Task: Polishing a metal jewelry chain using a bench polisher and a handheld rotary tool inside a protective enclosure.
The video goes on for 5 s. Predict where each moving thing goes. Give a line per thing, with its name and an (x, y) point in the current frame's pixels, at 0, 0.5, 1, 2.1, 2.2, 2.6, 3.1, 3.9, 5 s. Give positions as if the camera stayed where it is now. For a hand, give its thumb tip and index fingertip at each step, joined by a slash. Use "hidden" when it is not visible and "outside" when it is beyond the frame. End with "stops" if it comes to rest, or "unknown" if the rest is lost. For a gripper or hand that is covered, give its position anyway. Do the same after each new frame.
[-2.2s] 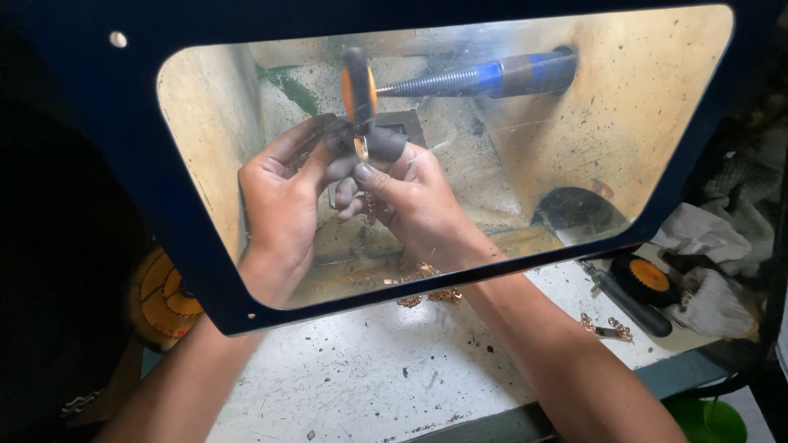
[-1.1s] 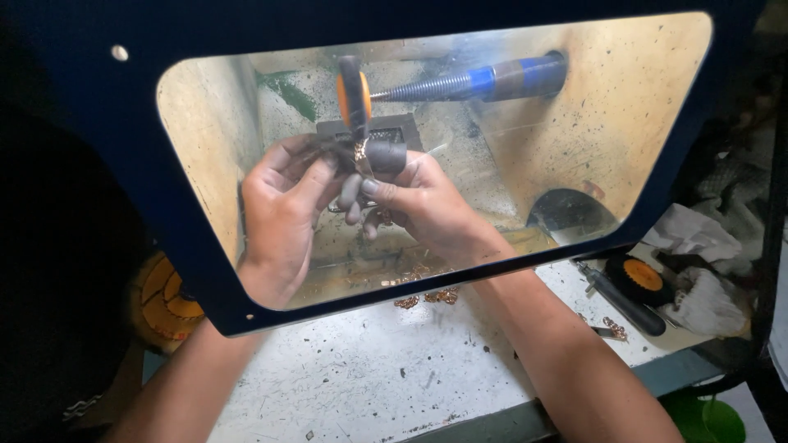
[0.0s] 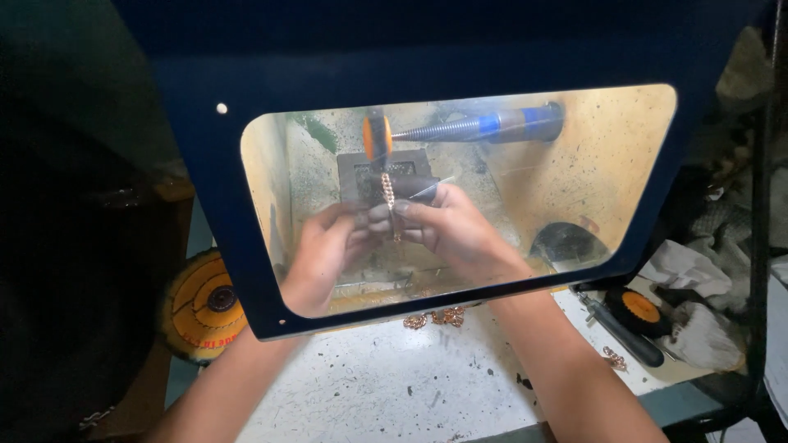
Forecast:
gold chain bracelet: (389, 197) (381, 207) (360, 197) (355, 198) (358, 195) (358, 197) (357, 196) (379, 209) (381, 204)
green polishing compound bar: hidden (414, 228) (401, 213) (376, 203) (380, 203) (385, 202) (386, 201) hidden hidden
left hand: (365, 211)/(379, 198) (387, 221)/(382, 217) (352, 210)/(356, 205) (356, 204)/(358, 196) (358, 206)/(359, 197) (355, 207)/(355, 196) (351, 209)/(349, 198) (371, 217)/(371, 205) (372, 211)/(362, 194)
right hand: (390, 210)/(374, 193) (416, 204)/(410, 204) (404, 230)/(406, 214) (361, 187)/(388, 152) (366, 182)/(396, 150) (373, 184)/(408, 148) (366, 182)/(401, 154) (385, 212)/(387, 195) (394, 207)/(392, 195)

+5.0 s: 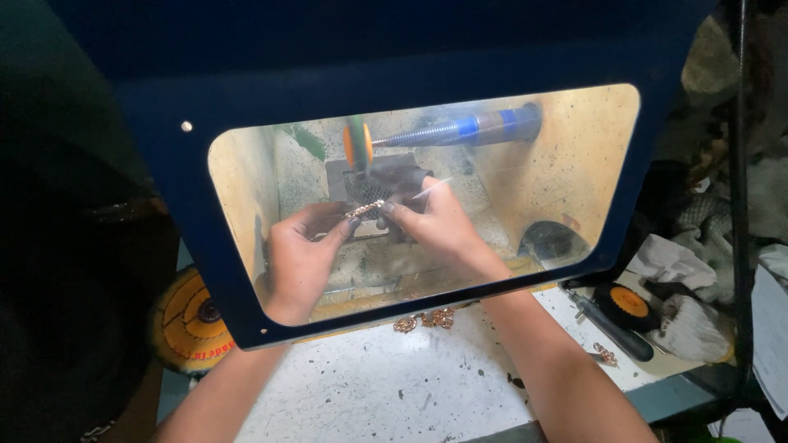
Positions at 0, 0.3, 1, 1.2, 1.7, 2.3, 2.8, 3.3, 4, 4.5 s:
gold chain bracelet: (364, 209) (374, 205) (372, 210) (378, 206) (373, 201) (368, 212) (373, 190) (374, 186) (366, 186) (365, 184)
left hand: (356, 217)/(346, 200) (357, 216)/(350, 206) (346, 219)/(348, 203) (353, 219)/(349, 205) (352, 216)/(343, 194) (353, 212)/(355, 195) (356, 183)/(349, 169) (352, 176)/(349, 167) (340, 182)/(331, 164) (336, 184)/(329, 162)
right hand: (377, 212)/(375, 200) (388, 204)/(389, 202) (391, 210)/(373, 198) (403, 207)/(387, 198) (397, 204)/(402, 203) (376, 225)/(390, 234) (382, 200)/(390, 207) (376, 190)/(393, 210) (371, 195)/(372, 204) (365, 189)/(368, 198)

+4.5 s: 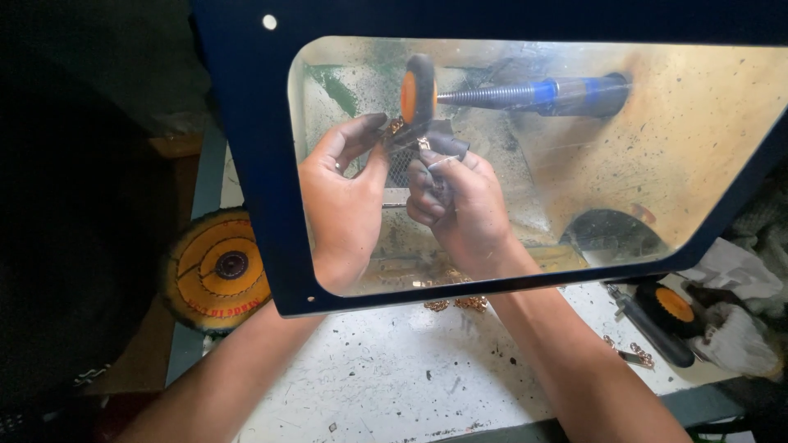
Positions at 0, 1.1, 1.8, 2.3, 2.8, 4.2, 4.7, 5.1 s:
left hand: (386, 141)/(382, 114) (393, 138)/(386, 110) (418, 140)/(399, 113) (402, 133)/(388, 109) (385, 131)/(377, 104) (394, 128)/(384, 104) (377, 132)/(375, 103) (402, 136)/(392, 104)
right hand: (423, 150)/(426, 161) (423, 147)/(437, 171) (456, 178)/(424, 163) (435, 159)/(448, 179) (416, 147)/(436, 170) (426, 161)/(443, 184) (412, 147)/(430, 167) (434, 162)/(461, 186)

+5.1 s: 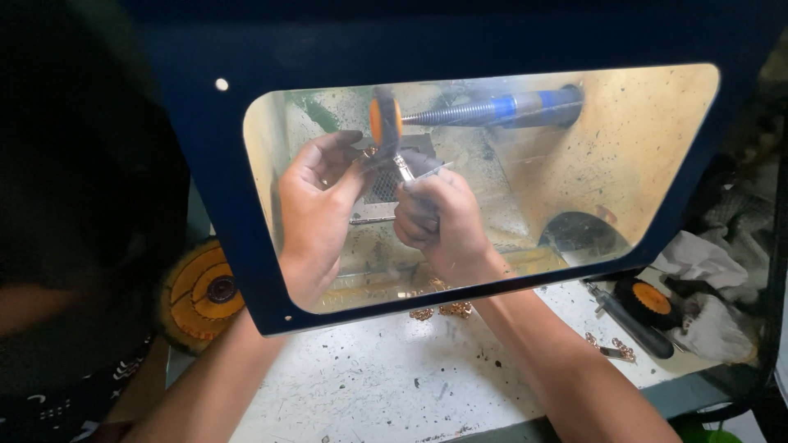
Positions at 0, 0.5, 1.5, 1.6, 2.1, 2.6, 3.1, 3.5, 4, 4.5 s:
gold chain bracelet: (401, 166) (393, 163) (394, 177) (400, 176) (407, 168) (398, 168) (396, 165) (386, 163) stops
left hand: (372, 158)/(361, 129) (364, 153)/(354, 130) (377, 169)/(365, 136) (380, 165)/(367, 135) (385, 156)/(372, 135) (373, 155)/(364, 138) (362, 159)/(357, 144) (346, 160)/(348, 153) (344, 159)/(346, 148) (344, 162)/(343, 143)
right hand: (401, 181)/(428, 202) (391, 173)/(407, 191) (402, 194)/(391, 195) (408, 190)/(404, 197) (415, 177)/(420, 192) (401, 177)/(409, 192) (395, 169)/(399, 187) (385, 170)/(389, 185) (383, 165)/(396, 183) (386, 163)/(401, 183)

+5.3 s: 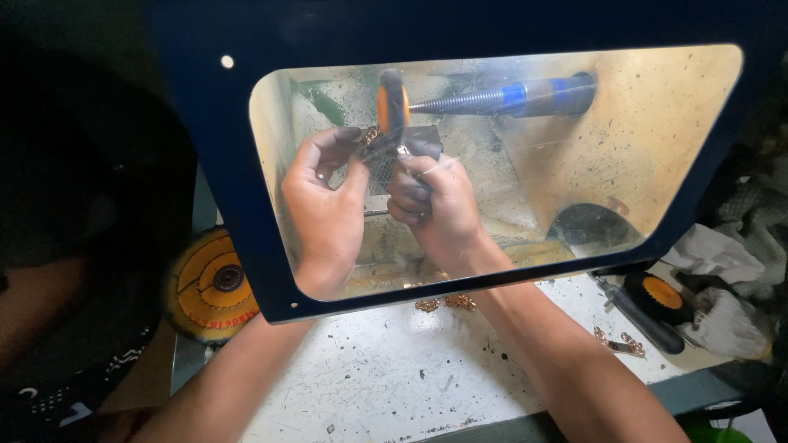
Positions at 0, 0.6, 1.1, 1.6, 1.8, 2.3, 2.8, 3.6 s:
gold chain bracelet: (400, 149) (390, 159) (401, 170) (396, 177) (395, 178) (414, 159) (402, 159) (394, 156)
left hand: (360, 152)/(355, 126) (357, 157)/(357, 133) (365, 168)/(369, 151) (369, 158)/(370, 135) (376, 153)/(374, 135) (392, 138)/(383, 126) (384, 134)/(375, 127) (361, 146)/(361, 144)
right hand: (396, 152)/(417, 173) (400, 173)/(400, 182) (430, 166)/(433, 177) (408, 198)/(402, 207) (411, 200)/(411, 209) (432, 171)/(433, 178) (410, 170)/(420, 187) (398, 168)/(383, 154)

